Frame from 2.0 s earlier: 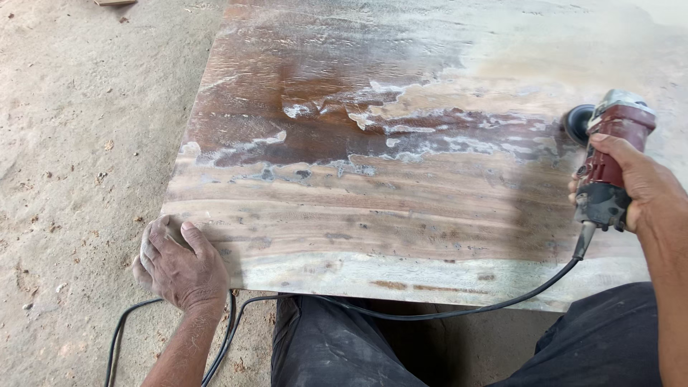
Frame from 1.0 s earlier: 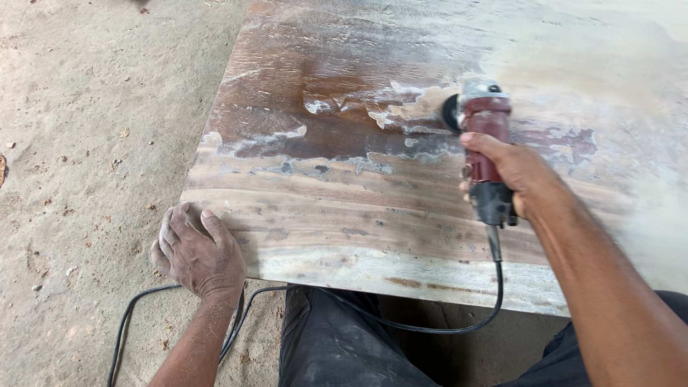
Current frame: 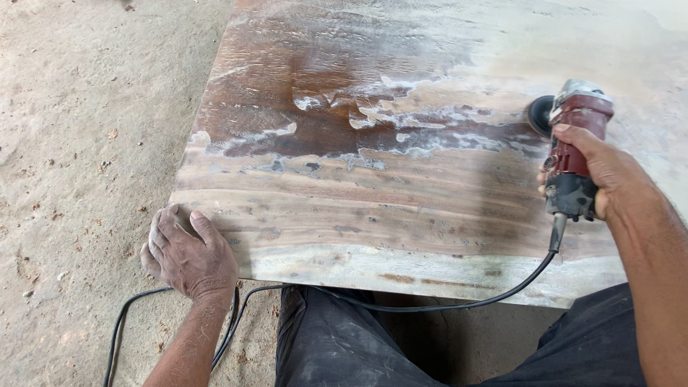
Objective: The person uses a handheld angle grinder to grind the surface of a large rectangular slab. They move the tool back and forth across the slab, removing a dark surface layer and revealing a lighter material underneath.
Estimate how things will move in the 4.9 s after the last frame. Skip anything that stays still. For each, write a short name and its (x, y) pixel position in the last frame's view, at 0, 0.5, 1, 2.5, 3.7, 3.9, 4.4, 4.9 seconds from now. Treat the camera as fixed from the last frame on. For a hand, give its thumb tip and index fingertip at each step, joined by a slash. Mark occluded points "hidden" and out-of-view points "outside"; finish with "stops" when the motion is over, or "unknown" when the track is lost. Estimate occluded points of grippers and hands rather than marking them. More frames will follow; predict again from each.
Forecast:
red corded angle grinder: (575, 146) (480, 141) (534, 139) (459, 137) (627, 157) (591, 157) (485, 152) (508, 159)
right hand: (558, 131)/(564, 144) (458, 136)/(469, 149) (512, 126)/(520, 141) (439, 133)/(449, 147) (606, 139)/(614, 149) (572, 144)/(579, 155) (463, 147)/(474, 160) (488, 153)/(494, 170)

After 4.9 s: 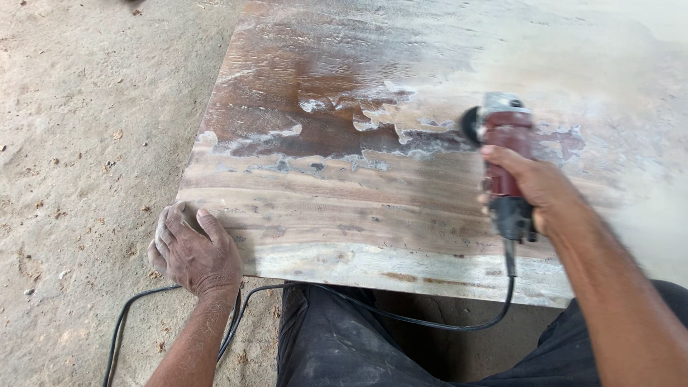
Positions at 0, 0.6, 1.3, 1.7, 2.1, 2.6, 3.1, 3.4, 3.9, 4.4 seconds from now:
red corded angle grinder: (507, 162) (528, 169) (618, 175) (560, 173) (469, 167) (566, 186) (578, 200) (550, 193) (422, 174) (606, 203)
right hand: (488, 157)/(494, 173) (508, 163)/(510, 179) (596, 160)/(607, 172) (540, 164)/(548, 180) (448, 164)/(459, 171) (547, 176)/(551, 193) (561, 186)/(563, 202) (534, 179)/(535, 198) (401, 175)/(411, 187) (584, 190)/(592, 203)

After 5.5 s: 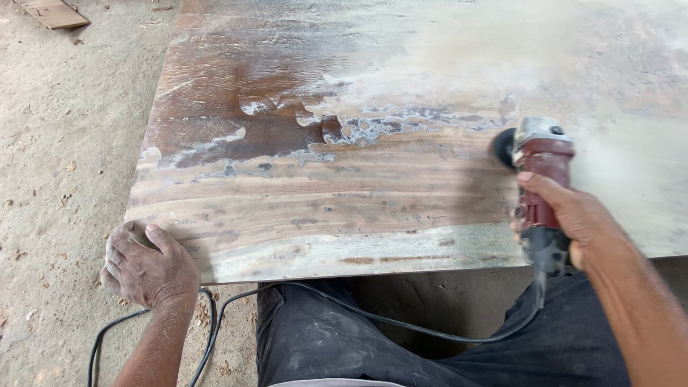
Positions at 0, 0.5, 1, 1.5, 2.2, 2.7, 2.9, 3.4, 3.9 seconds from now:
red corded angle grinder: (543, 190) (488, 188) (497, 196) (513, 179) (474, 167) (458, 157) (426, 158) (442, 154) (414, 156)
right hand: (525, 183)/(527, 198) (466, 184)/(474, 196) (476, 193)/(485, 205) (491, 168)/(497, 186) (454, 159)/(463, 172) (438, 151)/(451, 166) (403, 154)/(417, 167) (419, 152)/(432, 167) (389, 156)/(405, 165)

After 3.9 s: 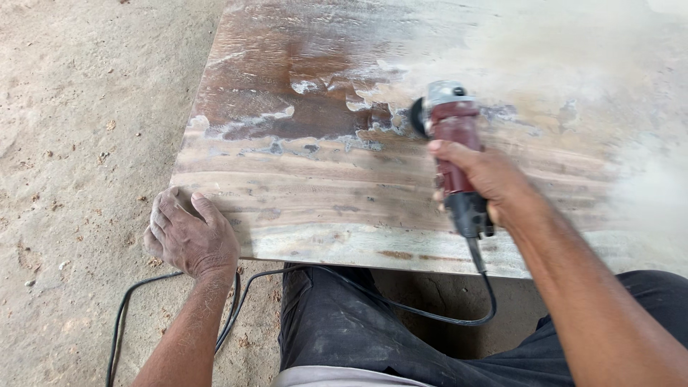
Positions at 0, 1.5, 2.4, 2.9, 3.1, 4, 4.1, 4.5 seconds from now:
red corded angle grinder: (458, 155) (547, 141) (495, 137) (495, 138) (444, 138) (469, 127) (477, 125) (433, 139)
right hand: (433, 152)/(445, 163) (525, 128)/(533, 143) (474, 129)/(481, 145) (473, 130)/(480, 146) (420, 136)/(431, 150) (449, 118)/(459, 137) (456, 115)/(465, 135) (414, 134)/(426, 151)

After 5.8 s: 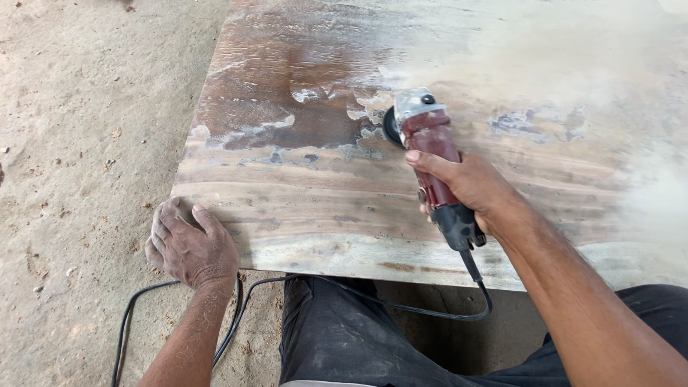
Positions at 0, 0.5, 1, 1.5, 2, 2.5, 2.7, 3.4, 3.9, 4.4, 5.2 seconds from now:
red corded angle grinder: (436, 164) (534, 114) (517, 117) (497, 153) (629, 144) (620, 142) (567, 142) (579, 136) (623, 157) (547, 152) (529, 161)
left hand: (199, 205)/(170, 200) (199, 208)/(171, 202) (198, 208)/(171, 203) (196, 207)/(168, 202) (189, 209)/(161, 202) (186, 210)/(158, 202) (185, 209)/(157, 201) (185, 210)/(159, 202) (189, 210)/(161, 199) stops
right hand: (414, 162)/(426, 178) (510, 100)/(516, 120) (495, 103)/(500, 125) (476, 147)/(481, 161) (612, 126)/(616, 138) (602, 126)/(604, 141) (550, 133)/(551, 150) (558, 127)/(559, 143) (600, 140)/(603, 156) (527, 144)/(528, 160) (513, 154)/(517, 170)

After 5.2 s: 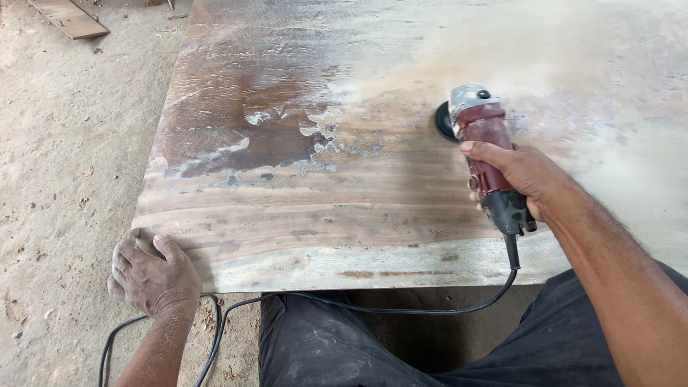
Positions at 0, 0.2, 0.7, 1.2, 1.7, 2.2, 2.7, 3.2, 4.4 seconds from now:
red corded angle grinder: (488, 157) (515, 151) (536, 141) (534, 139) (514, 143) (500, 155) (576, 154) (468, 164) (532, 174)
right hand: (470, 152)/(480, 166) (495, 147)/(502, 162) (515, 133)/(522, 149) (510, 131)/(519, 147) (495, 138)/(502, 153) (480, 149)/(492, 159) (554, 140)/(563, 155) (447, 160)/(457, 173) (511, 166)/(517, 182)

